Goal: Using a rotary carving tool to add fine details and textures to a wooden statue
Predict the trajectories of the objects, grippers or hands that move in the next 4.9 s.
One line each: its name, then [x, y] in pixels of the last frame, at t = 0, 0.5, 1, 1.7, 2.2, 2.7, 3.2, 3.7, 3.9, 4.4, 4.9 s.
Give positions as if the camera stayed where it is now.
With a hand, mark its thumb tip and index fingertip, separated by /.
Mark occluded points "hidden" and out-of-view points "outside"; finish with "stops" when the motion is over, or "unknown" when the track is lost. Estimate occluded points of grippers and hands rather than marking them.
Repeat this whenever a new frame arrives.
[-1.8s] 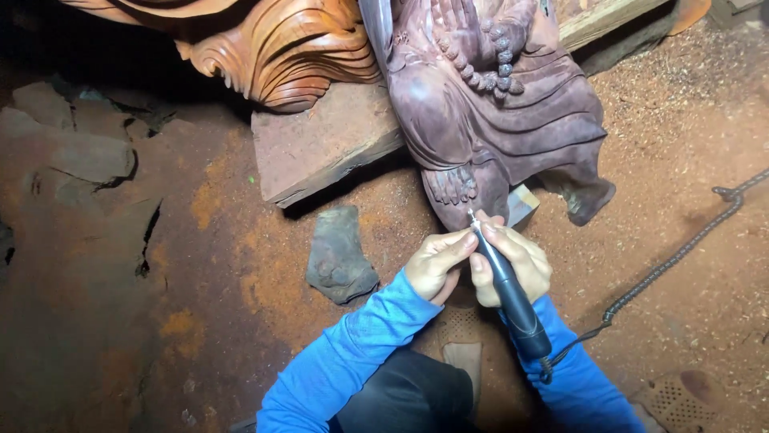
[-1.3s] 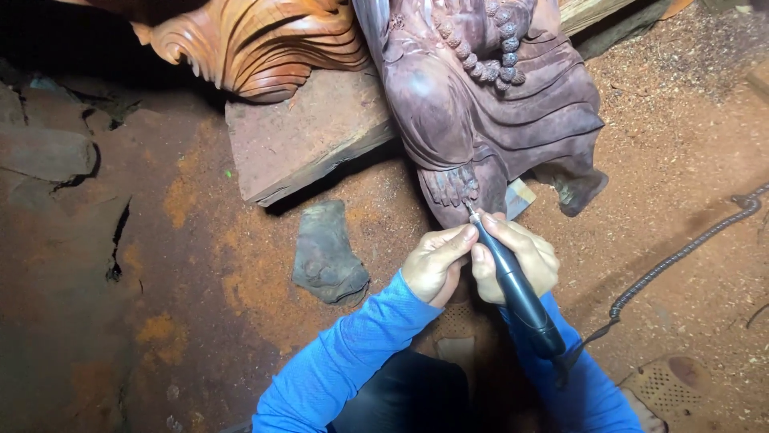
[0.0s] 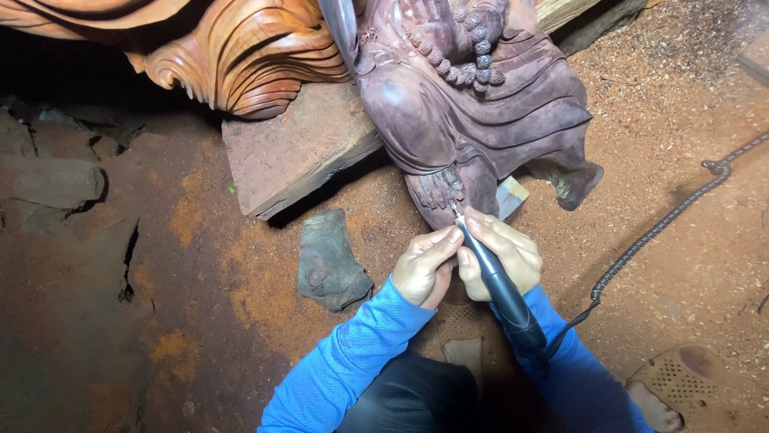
dark rotary carving tool with cord: [501, 284] [511, 280] [501, 298] [480, 296] [479, 296] [482, 296] [485, 297] [488, 293] [494, 299] [498, 299] [503, 306]
left hand: [455, 236]/[473, 227] [465, 229]/[482, 220] [467, 244]/[480, 235] [449, 236]/[465, 232] [449, 234]/[465, 231] [451, 235]/[467, 230] [452, 236]/[467, 230] [457, 235]/[472, 229] [460, 235]/[476, 233] [457, 234]/[476, 239] [460, 242]/[478, 243]
right hand: [460, 244]/[466, 222] [469, 243]/[475, 216] [458, 267]/[468, 235] [433, 253]/[442, 232] [434, 249]/[441, 228] [438, 249]/[445, 229] [442, 250]/[450, 230] [446, 249]/[454, 230] [449, 247]/[459, 229] [458, 248]/[464, 226] [466, 257]/[471, 238]

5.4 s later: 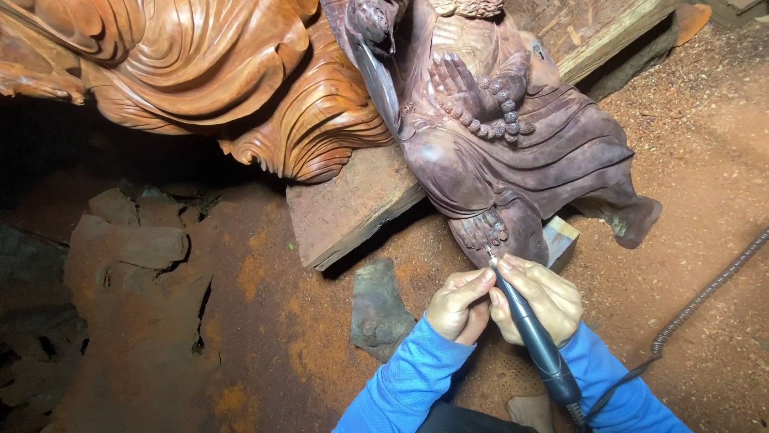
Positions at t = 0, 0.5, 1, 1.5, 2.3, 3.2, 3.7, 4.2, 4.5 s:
dark rotary carving tool with cord: [533, 333] [534, 335] [528, 341] [526, 338] [513, 327] stops
right hand: [493, 286]/[497, 267] [493, 286]/[498, 266] [488, 290]/[492, 271] [484, 288]/[492, 269] [472, 282]/[480, 263] stops

